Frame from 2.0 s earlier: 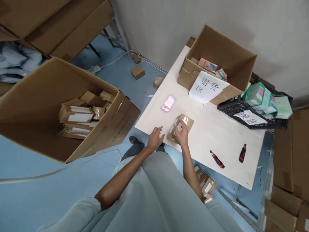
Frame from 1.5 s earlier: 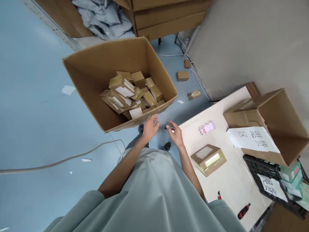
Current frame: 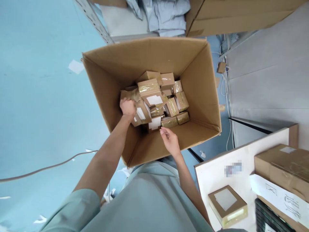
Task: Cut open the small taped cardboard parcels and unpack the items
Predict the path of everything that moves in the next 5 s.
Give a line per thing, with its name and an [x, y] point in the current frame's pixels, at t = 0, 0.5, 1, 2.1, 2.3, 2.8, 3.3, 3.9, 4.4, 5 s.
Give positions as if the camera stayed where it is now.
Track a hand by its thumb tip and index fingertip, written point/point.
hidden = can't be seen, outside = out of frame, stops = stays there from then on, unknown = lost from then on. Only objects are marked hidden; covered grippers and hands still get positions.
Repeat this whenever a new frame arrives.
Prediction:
long taped cardboard parcel: [137, 108] [159, 115] [262, 202] [241, 229] outside stops
small taped cardboard parcel: hidden hidden hidden hidden hidden [159, 98] [159, 98] [159, 98] [156, 98] [172, 110]
left hand: [136, 104]/[138, 106] [150, 108]/[152, 104] outside/[299, 210] outside/[258, 230] [252, 215]/[252, 210] [181, 158]/[182, 153] [145, 131]/[146, 126] [155, 111]/[153, 108] [158, 108]/[156, 104] [168, 118]/[163, 116]
right hand: [161, 131]/[159, 129] [182, 149]/[182, 142] [247, 219]/[239, 199] outside outside [222, 195]/[217, 184] [185, 153]/[183, 147] [168, 111]/[168, 108] unknown

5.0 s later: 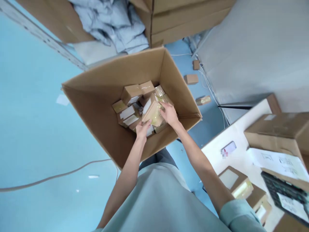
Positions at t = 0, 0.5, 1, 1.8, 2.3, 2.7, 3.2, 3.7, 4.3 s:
long taped cardboard parcel: [257, 204] [257, 204] [257, 204] [266, 213] [278, 216] [284, 215] [284, 226] outside outside
small taped cardboard parcel: [235, 184] [235, 184] [235, 184] [248, 193] [264, 198] [271, 200] [279, 206] stops
small taped cardboard parcel: [153, 111] [236, 147] [240, 184] [246, 183] [262, 189] [268, 190] [276, 195] stops
left hand: [152, 119]/[148, 119] [217, 151]/[209, 138] [229, 192]/[222, 180] [242, 192]/[233, 177] [256, 196]/[247, 181] [261, 196]/[256, 179] [293, 222]/[298, 218] [295, 229]/[290, 227] outside
right hand: [160, 109]/[156, 102] [230, 160]/[228, 151] [230, 190]/[230, 184] [241, 208]/[248, 207] [255, 209]/[263, 210] [264, 212]/[269, 210] [258, 220]/[265, 216] outside/[254, 228] outside

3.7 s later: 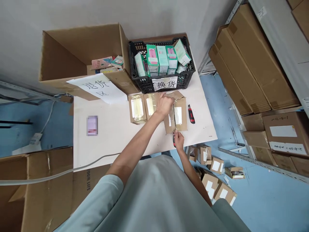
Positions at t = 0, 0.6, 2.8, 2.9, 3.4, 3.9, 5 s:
long taped cardboard parcel: [176, 113] [149, 126] [112, 152] stops
small taped cardboard parcel: [152, 105] [152, 105] [152, 105] [152, 105] [154, 106] [168, 100] [167, 101]
small taped cardboard parcel: [137, 108] [137, 108] [124, 112] [126, 111] [140, 109] [153, 102] [152, 103]
left hand: [172, 102]/[174, 104] [124, 118]/[127, 116] [129, 117]/[114, 115] [130, 117]/[117, 114] [139, 119]/[134, 116] [152, 115]/[148, 108] [96, 156]/[102, 154]
right hand: [178, 129]/[174, 136] [173, 135]/[175, 139] [153, 128]/[153, 121] [154, 129]/[153, 121] [157, 126]/[157, 119] [172, 118]/[174, 111] [131, 148]/[136, 151]

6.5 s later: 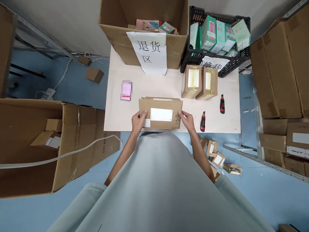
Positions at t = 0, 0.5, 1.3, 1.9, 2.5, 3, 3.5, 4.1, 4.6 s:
long taped cardboard parcel: [160, 113] [160, 108] [164, 111] [162, 111] [173, 108] [156, 110] [158, 110] [161, 117] [159, 106]
left hand: [146, 111]/[146, 114] [153, 123]/[147, 119] [149, 111]/[144, 109] [147, 114]/[144, 112] [170, 115]/[170, 109] [140, 111]/[140, 110] [142, 112]/[142, 111] [145, 118]/[144, 118] [147, 106]/[143, 102]
right hand: [178, 111]/[176, 111] [179, 120]/[176, 117] [183, 110]/[181, 111] [181, 111]/[182, 112] [193, 111]/[192, 113] [173, 111]/[173, 112] [173, 108]/[176, 111] [179, 118]/[179, 121] [179, 107]/[178, 109]

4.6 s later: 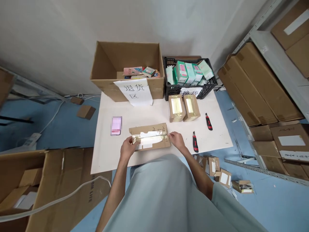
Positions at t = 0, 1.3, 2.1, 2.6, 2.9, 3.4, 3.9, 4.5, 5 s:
red and black utility knife: [195, 142] [195, 142] [177, 132] [143, 139] [140, 140] [141, 139] [140, 140] [143, 140] [170, 133]
left hand: [138, 139]/[134, 135] [174, 115]/[173, 109] [138, 141]/[137, 141] [137, 143]/[137, 140] [137, 144]/[138, 140] [137, 144]/[138, 140] [137, 143]/[137, 140] [137, 143]/[137, 140] [140, 143]/[140, 140]
right hand: [169, 133]/[168, 136] [193, 130]/[205, 126] [176, 131]/[176, 128] [145, 140]/[147, 139] [143, 141]/[145, 139] [149, 139]/[148, 138] [148, 139]/[145, 138] [150, 143]/[151, 145] [178, 133]/[174, 134]

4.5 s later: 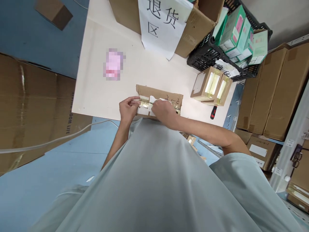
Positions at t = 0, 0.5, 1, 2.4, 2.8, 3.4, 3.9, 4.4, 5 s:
long taped cardboard parcel: [159, 103] [162, 106] [162, 106] [162, 106] [164, 107] [167, 98] stops
red and black utility knife: [153, 104] [183, 109] [184, 112] [184, 120] [177, 120] [165, 110] [151, 107] [151, 108] [152, 115]
left hand: [140, 103]/[140, 98] [143, 104]/[143, 101] [173, 109]/[174, 98] [173, 110]/[174, 99] [157, 94]/[157, 86] [147, 92]/[145, 90] [150, 90]/[147, 88] [150, 91]/[147, 89] [148, 91]/[145, 91]
right hand: [158, 111]/[156, 112] [190, 113]/[183, 111] [190, 115]/[184, 114] [186, 129]/[185, 124] [178, 123]/[175, 120] [165, 113]/[165, 104] [154, 115]/[155, 103] [153, 112]/[153, 106] [157, 119]/[154, 114]

